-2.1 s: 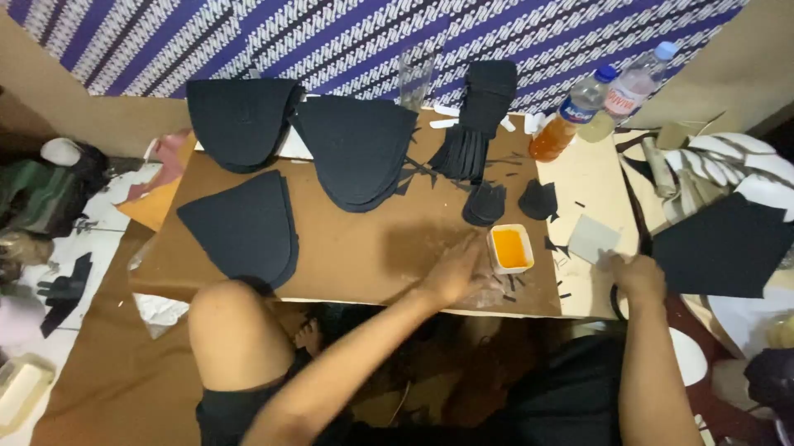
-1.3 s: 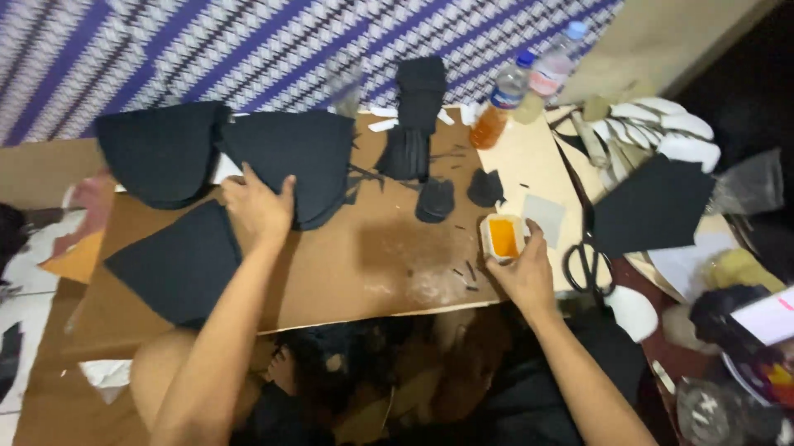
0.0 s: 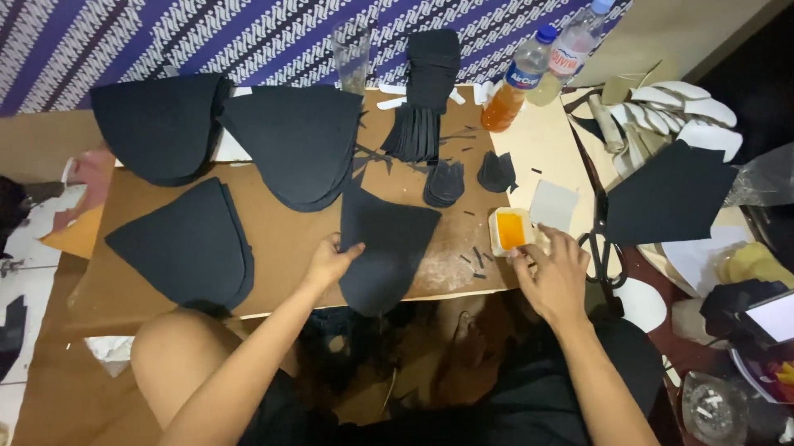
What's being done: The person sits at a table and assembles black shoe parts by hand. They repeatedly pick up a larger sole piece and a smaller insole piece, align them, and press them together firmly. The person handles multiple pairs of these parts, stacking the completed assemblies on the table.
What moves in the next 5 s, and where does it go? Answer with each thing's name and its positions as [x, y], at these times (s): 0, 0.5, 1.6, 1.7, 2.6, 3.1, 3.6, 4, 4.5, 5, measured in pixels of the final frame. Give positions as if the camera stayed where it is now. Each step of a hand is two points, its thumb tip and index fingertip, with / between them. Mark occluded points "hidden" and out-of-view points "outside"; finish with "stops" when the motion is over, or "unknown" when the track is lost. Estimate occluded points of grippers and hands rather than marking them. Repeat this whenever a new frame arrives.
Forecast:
large black rounded shoe panel: [385, 248] [391, 246] [382, 245] [383, 245] [381, 244] [361, 255] [376, 244] [377, 244] [387, 248] [389, 247]
left hand: [364, 246]/[355, 245] [368, 247]/[371, 226] [365, 263]/[364, 225] [365, 264]/[364, 225] [359, 251]/[364, 221] [343, 240]/[364, 223] [349, 258]/[314, 233] [357, 263]/[345, 236] [359, 232]/[337, 214] [357, 231]/[344, 204]
right hand: [514, 253]/[523, 257] [520, 251]/[532, 260] [397, 255]/[387, 236] [397, 253]/[387, 236] [390, 269]/[382, 266] [416, 249]/[397, 230] [402, 268]/[391, 234] [420, 259]/[409, 230] [395, 264]/[386, 235] [387, 266]/[382, 239]

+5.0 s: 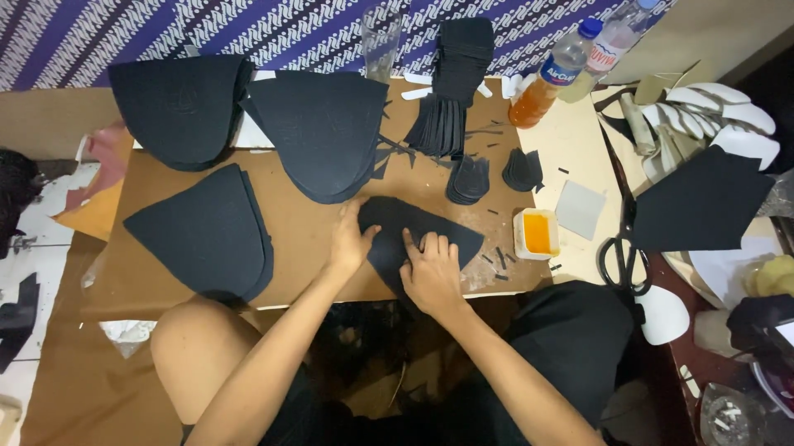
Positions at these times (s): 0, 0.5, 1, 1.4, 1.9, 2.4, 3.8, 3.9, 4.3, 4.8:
left hand: [378, 226]/[366, 198] [384, 216]/[375, 194] [390, 212]/[388, 190] [385, 211]/[381, 193] [384, 264]/[362, 242] [384, 241]/[375, 221] [381, 248]/[383, 223] stops
right hand: [408, 264]/[405, 235] [410, 264]/[405, 237] [413, 265]/[401, 248] [480, 248]/[480, 225] [522, 243]/[532, 232] [555, 254]/[557, 254] [427, 279]/[401, 269] [428, 280]/[401, 271] [428, 263]/[408, 246] [426, 279]/[405, 260]

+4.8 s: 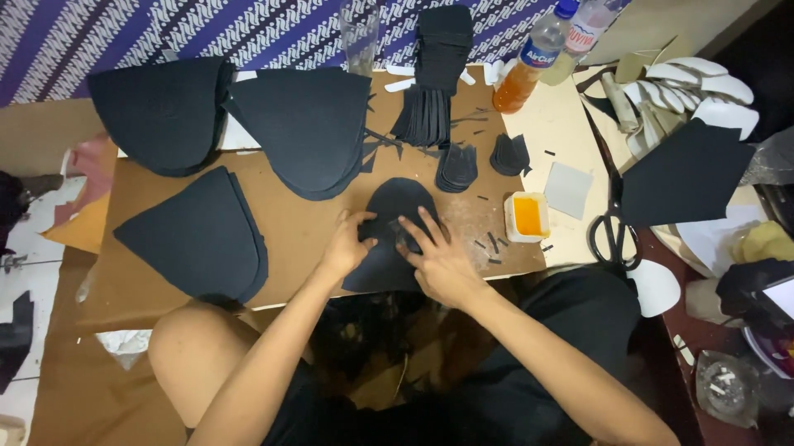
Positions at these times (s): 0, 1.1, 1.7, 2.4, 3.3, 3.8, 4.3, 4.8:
small black notched patch: [510, 154] [510, 154] [508, 154] [484, 172] [411, 258] [410, 241] stops
left hand: [376, 240]/[374, 217] [376, 242]/[375, 218] [374, 243]/[374, 221] [375, 195]/[373, 189] [400, 245]/[399, 246] [399, 227]/[391, 233] [398, 226]/[390, 235] [402, 235]/[397, 229]
right hand: [420, 267]/[398, 249] [429, 256]/[412, 248] [524, 161]/[553, 141] [501, 161]/[520, 117] [419, 249]/[430, 231] [425, 233]/[437, 218] stops

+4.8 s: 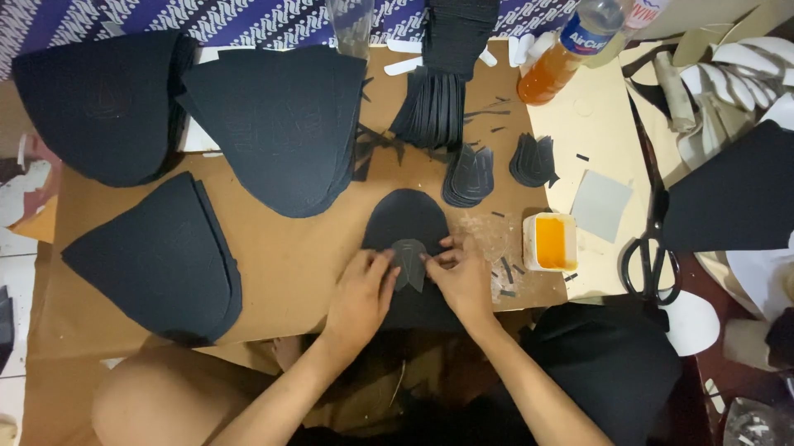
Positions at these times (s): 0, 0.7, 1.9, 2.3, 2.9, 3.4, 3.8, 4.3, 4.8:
left hand: [397, 269]/[391, 260] [394, 273]/[396, 253] [397, 272]/[393, 249] [398, 282]/[395, 251] [399, 287]/[397, 250] [411, 297]/[409, 266] [402, 281]/[408, 250] [400, 289]/[411, 258] [413, 311]/[415, 273]
right hand: [425, 258]/[442, 246] [423, 272]/[423, 251] [416, 275]/[431, 229] [413, 286]/[424, 232] [417, 290]/[421, 231] [418, 282]/[426, 231] [417, 276]/[427, 233] [431, 319]/[421, 279] [438, 309]/[427, 266]

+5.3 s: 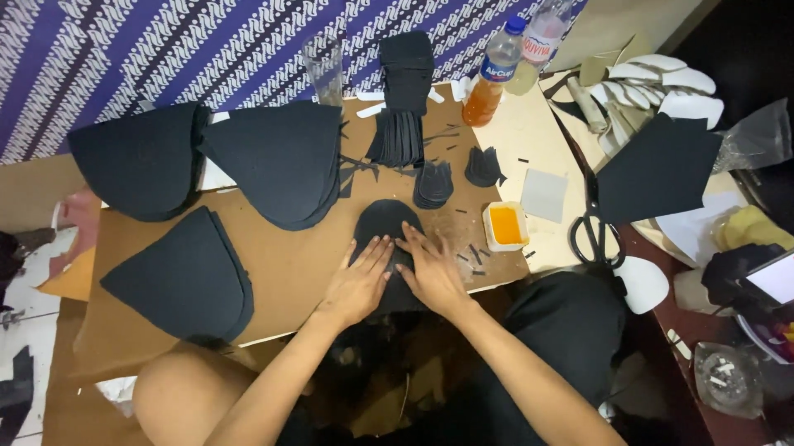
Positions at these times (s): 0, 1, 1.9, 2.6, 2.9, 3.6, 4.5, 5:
left hand: [388, 274]/[392, 246] [385, 287]/[389, 260] [428, 296]/[410, 252] [421, 305]/[399, 269] [425, 302]/[400, 273] [385, 249]/[383, 225] [382, 272]/[370, 270] [398, 266]/[383, 263]
right hand: [399, 264]/[402, 225] [409, 295]/[402, 262] [427, 257]/[447, 224] [425, 257]/[443, 222] [425, 256]/[440, 222] [420, 256]/[437, 222] [396, 264]/[420, 210] [401, 257]/[430, 217]

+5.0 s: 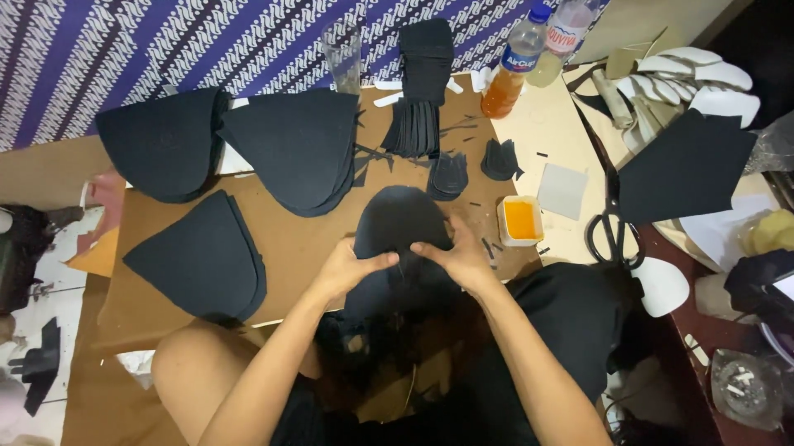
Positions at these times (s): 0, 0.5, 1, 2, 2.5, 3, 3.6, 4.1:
large black rounded shoe panel: [402, 251] [405, 241] [401, 235] [401, 243] [406, 253] stops
left hand: [406, 256]/[392, 254] [404, 274]/[395, 241] [398, 256]/[389, 239] [398, 262]/[388, 250] [397, 256]/[387, 261] [407, 255]/[394, 258] [399, 253]/[388, 260] [399, 257]/[388, 257]
right hand: [410, 247]/[441, 209] [409, 260]/[443, 208] [411, 259]/[439, 209] [403, 264]/[430, 224] [403, 251]/[426, 224] [404, 245]/[422, 221] [404, 248]/[427, 217] [405, 258]/[430, 218]

